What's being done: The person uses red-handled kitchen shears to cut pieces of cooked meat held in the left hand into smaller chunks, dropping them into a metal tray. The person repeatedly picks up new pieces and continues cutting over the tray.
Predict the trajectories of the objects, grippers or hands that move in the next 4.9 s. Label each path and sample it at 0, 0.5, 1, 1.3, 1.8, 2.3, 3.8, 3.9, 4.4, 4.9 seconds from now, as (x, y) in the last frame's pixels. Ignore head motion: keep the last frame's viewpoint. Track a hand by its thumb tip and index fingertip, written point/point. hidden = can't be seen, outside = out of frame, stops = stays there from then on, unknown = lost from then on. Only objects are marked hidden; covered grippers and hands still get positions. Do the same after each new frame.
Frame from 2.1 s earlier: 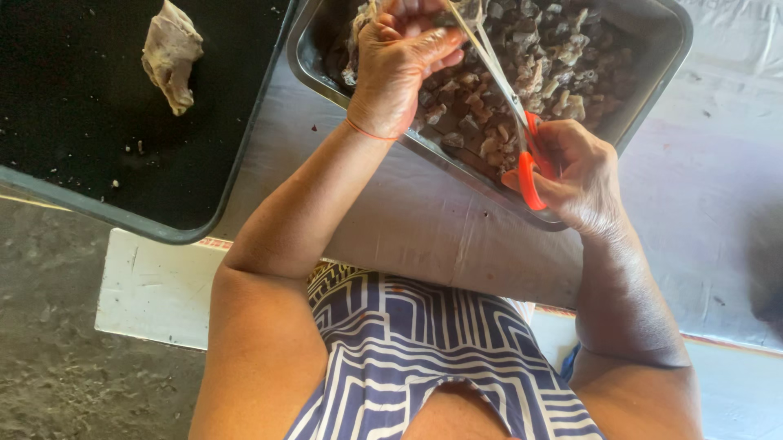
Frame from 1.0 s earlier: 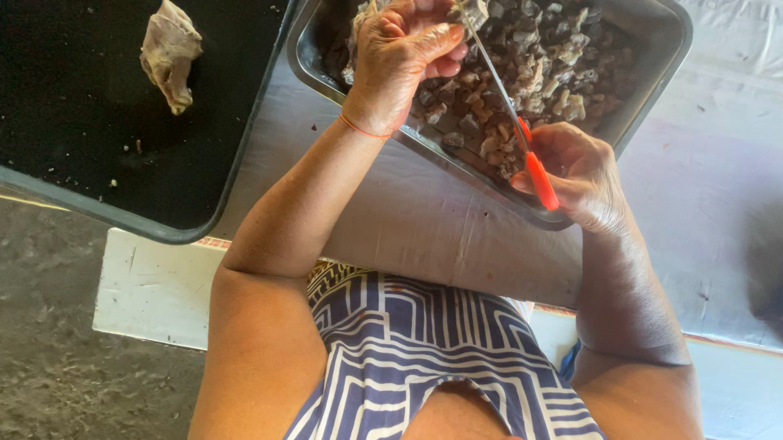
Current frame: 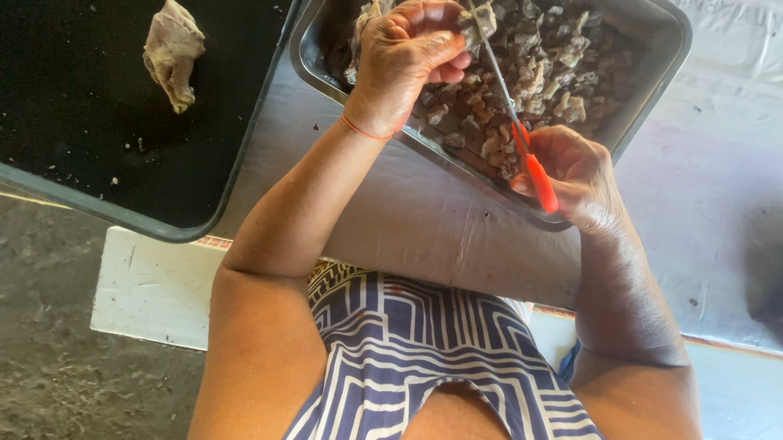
red-handled kitchen shears: (514, 116) (572, 90) (652, 100) (646, 99) (642, 96) (607, 87) (514, 100) (518, 100) (537, 103) (522, 111)
small grey piece of meat: (477, 22) (495, 24) hidden hidden hidden hidden hidden hidden hidden hidden
thin strip of meat: hidden hidden hidden hidden hidden (475, 22) (468, 14) (470, 9) (448, 3) (465, 15)
left hand: (455, 33)/(463, 19) (462, 53)/(482, 8) unknown
right hand: (513, 181)/(523, 146) (556, 145)/(574, 118) (630, 124)/(642, 107) (623, 123)/(643, 104) (613, 119)/(638, 102) (578, 125)/(606, 101) (514, 158)/(535, 123) (516, 155)/(536, 125) (536, 152)/(554, 122) (531, 157)/(543, 132)

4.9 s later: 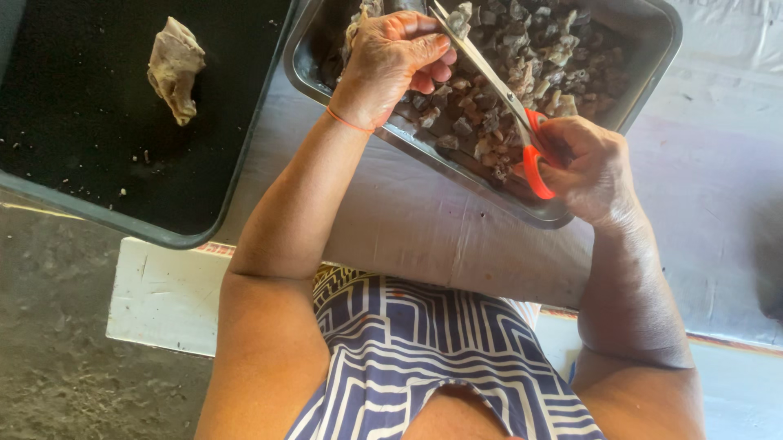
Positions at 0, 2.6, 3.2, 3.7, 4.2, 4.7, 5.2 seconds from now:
red-handled kitchen shears: (519, 112) (659, 96) (664, 105) (668, 110) (664, 114) (658, 108) (670, 92)
pile of chopped meat: (511, 81) (507, 98) (531, 109) (515, 110) (501, 112) (526, 98) (533, 96)
left hand: (442, 33)/(449, 33) (441, 58)/(447, 46) (511, 104)/(540, 81) unknown
right hand: (530, 158)/(541, 132) (633, 108)/(664, 98) (642, 101)/(672, 85) (648, 92)/(676, 75) (644, 96)/(664, 87) (642, 99)/(669, 84) (643, 110)/(668, 93)

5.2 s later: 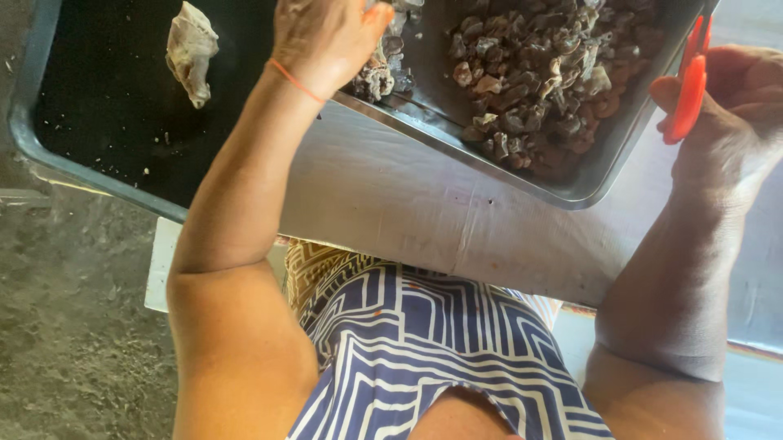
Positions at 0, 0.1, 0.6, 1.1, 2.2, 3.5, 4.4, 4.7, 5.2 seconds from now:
red-handled kitchen shears: (695, 67) (693, 68) (638, 54) (569, 67) (478, 94) (488, 70) (491, 82) (488, 82) (493, 95)
large knobbly bone with meat: (379, 64) (375, 61) (378, 33) (391, 32) outside outside outside outside (435, 32)
left hand: (389, 11)/(369, 11) (385, 48)/(349, 11) (363, 42)/(360, 17) (379, 36)/(377, 13) outside outside (447, 9)/outside (448, 10)/outside (434, 53)/(437, 21)
right hand: (661, 89)/(693, 68) (657, 90)/(692, 71) (628, 100)/(647, 78) (585, 116)/(599, 81) (499, 161)/(486, 127) (477, 114)/(477, 105) (475, 146)/(480, 105) (471, 142)/(487, 105) (470, 155)/(492, 122)

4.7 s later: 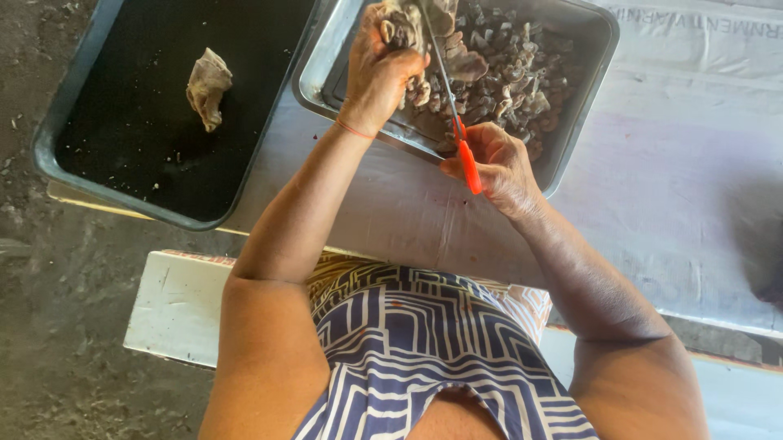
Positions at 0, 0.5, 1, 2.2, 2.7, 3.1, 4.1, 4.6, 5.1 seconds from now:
red-handled kitchen shears: (455, 116) (460, 127) (447, 125) (540, 108) (612, 82) (564, 93) (544, 103) (511, 109) (496, 123)
metal tray: (458, 73) (458, 73) (458, 73) (458, 73) (460, 89) (439, 79) (447, 62) stops
large knobbly bone with meat: (404, 37) (409, 76) (395, 67) hidden (232, 83) stops
flat grey slab of meat: hidden hidden (389, 89) (389, 89) (389, 89) (424, 128) (406, 82) (396, 74) outside
left hand: (418, 59)/(410, 23) (408, 94)/(409, 68) (393, 85)/(385, 65) unknown
right hand: (444, 167)/(456, 136) (444, 178)/(461, 150) (445, 167)/(451, 157) (513, 143)/(527, 134) (573, 113)/(598, 104) (533, 131)/(556, 114) (516, 143)/(537, 118) (495, 165)/(513, 132) (489, 187)/(499, 158)

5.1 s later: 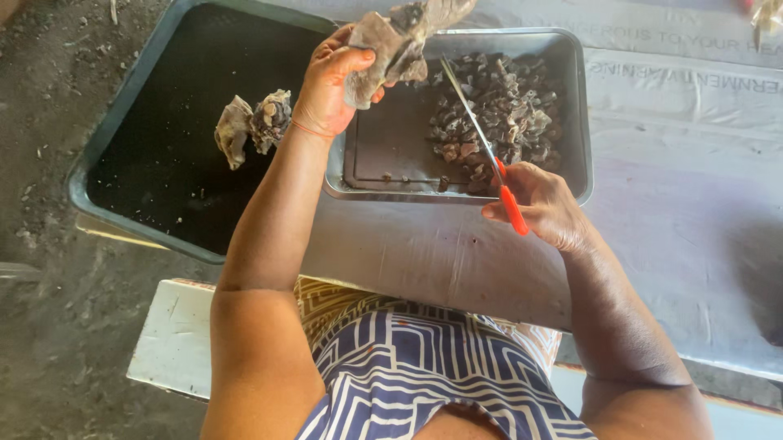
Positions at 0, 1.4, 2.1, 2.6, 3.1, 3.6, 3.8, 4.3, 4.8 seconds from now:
red-handled kitchen shears: (492, 156) (479, 167) (525, 136) (489, 144) (489, 150) (497, 149) (542, 127) (537, 130) (501, 135)
flat grey slab of meat: (394, 44) (355, 113) (364, 95) (391, 93) (389, 103) (393, 112) (377, 116) (371, 131) (371, 131)
small brown strip of meat: hidden hidden hidden hidden hidden hidden hidden (465, 112) (427, 87)
left hand: (367, 55)/(383, 38) (405, 127)/(417, 123) (407, 80)/(409, 78) (449, 116)/(435, 80) (435, 127)/(441, 89) (415, 131)/(423, 104) (397, 124)/(404, 102) (448, 123)/(454, 112) (424, 97)/(431, 84)
right hand: (487, 211)/(495, 187) (482, 221)/(483, 191) (492, 182)/(513, 153) (474, 195)/(510, 168) (479, 199)/(502, 175) (486, 191)/(499, 168) (514, 161)/(532, 146) (516, 159)/(534, 137) (495, 189)/(517, 149)

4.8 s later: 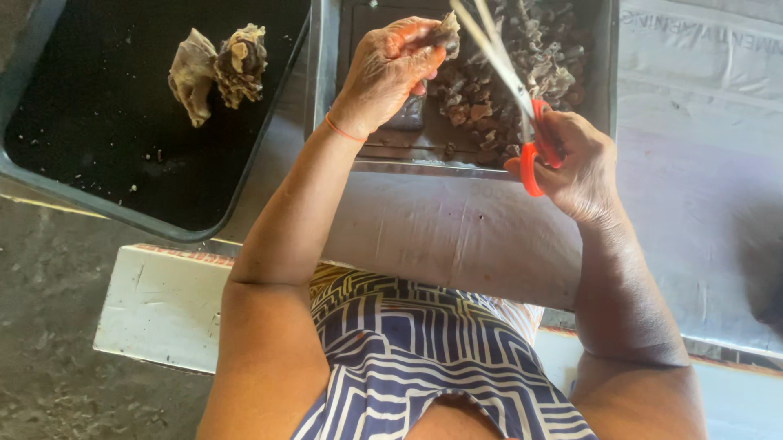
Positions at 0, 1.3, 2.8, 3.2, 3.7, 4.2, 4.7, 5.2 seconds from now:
red-handled kitchen shears: (524, 103) (526, 114) (506, 121) (560, 106) (581, 109) (583, 101) (533, 109) (509, 136)
wrinkled grey-brown piece of meat: hidden hidden (479, 46) (479, 46) (479, 46) (477, 28) (412, 9) (410, 15)
left hand: (440, 50)/(448, 33) (424, 44)/(432, 45) (442, 51)/(445, 41) (424, 71)/(423, 44) (470, 73)/(464, 49) (466, 29)/(474, 19) (396, 25)/outside (401, 39)/outside
right hand: (510, 165)/(540, 120) (508, 169)/(539, 134) (503, 181)/(530, 142) (536, 149)/(564, 126) (553, 143)/(584, 125) (559, 142)/(581, 120) (515, 170)/(548, 123) (521, 195)/(515, 166)

